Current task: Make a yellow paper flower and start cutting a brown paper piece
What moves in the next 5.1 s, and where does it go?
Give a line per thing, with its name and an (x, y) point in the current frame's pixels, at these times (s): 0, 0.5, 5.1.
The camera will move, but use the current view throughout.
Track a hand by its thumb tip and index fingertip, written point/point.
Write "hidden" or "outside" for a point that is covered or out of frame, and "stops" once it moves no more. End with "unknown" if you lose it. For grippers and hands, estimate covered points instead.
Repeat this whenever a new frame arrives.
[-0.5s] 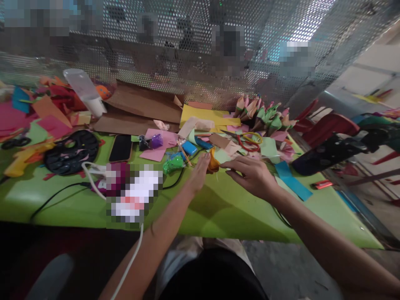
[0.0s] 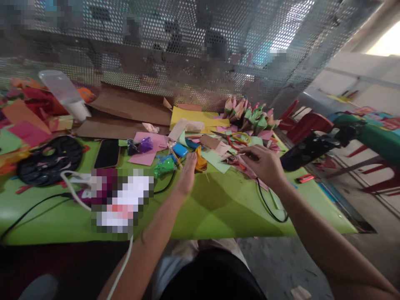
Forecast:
yellow wooden pencil: (176, 157) (176, 157) (219, 163)
right hand: (242, 155)/(237, 154) (234, 147)/(231, 149) (213, 155)/(215, 145)

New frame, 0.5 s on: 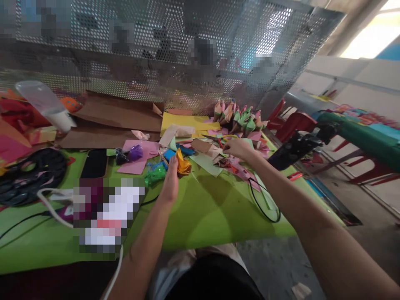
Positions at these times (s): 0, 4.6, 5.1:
yellow wooden pencil: (164, 161) (208, 170) (189, 187)
right hand: (225, 150)/(223, 152) (202, 161)/(203, 151) (191, 166)/(185, 168)

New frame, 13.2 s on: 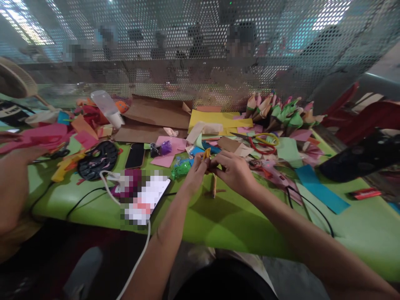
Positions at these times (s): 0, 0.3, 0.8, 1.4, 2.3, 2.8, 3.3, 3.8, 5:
yellow folded paper flower: (208, 158) (207, 157) (205, 158) (208, 160) (207, 169) (208, 170) (208, 170) (209, 170) (212, 168)
left hand: (209, 158)/(209, 159) (211, 161)/(209, 158) (207, 168)/(206, 156) (213, 164)/(209, 160) (206, 173)/(209, 168) (205, 175)/(208, 177) (204, 177)/(208, 178) (207, 177)/(211, 175) (207, 182)/(211, 181)
right hand: (212, 167)/(211, 170) (213, 165)/(212, 169) (212, 166)/(208, 167) (219, 164)/(213, 165) (217, 169)/(211, 171) (225, 170)/(223, 172) (222, 172)/(214, 171) (219, 164)/(212, 163) (222, 175)/(221, 174)

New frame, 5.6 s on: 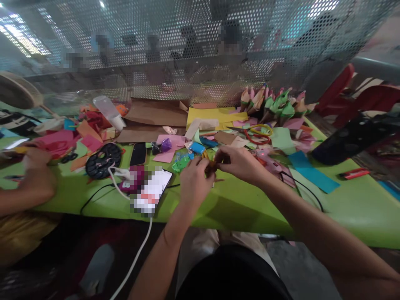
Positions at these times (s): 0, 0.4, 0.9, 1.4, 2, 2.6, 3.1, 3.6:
left hand: (208, 170)/(210, 169) (206, 170)/(209, 170) (206, 171)/(209, 171) (207, 170)/(210, 170) (207, 171)/(208, 164) (209, 167)/(212, 158) (219, 169)/(211, 156) (220, 176)/(211, 160)
right hand: (219, 166)/(216, 163) (218, 168)/(218, 165) (218, 166)/(217, 164) (216, 166)/(215, 162) (216, 169)/(217, 164) (215, 166)/(214, 162) (212, 167)/(207, 169) (213, 168)/(210, 171)

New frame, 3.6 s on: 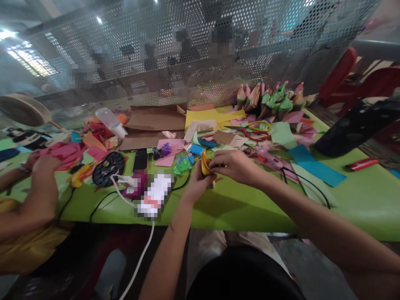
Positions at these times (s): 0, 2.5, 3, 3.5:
right hand: (211, 170)/(209, 172) (218, 163)/(214, 166) (251, 149)/(248, 150) (216, 175)/(212, 176)

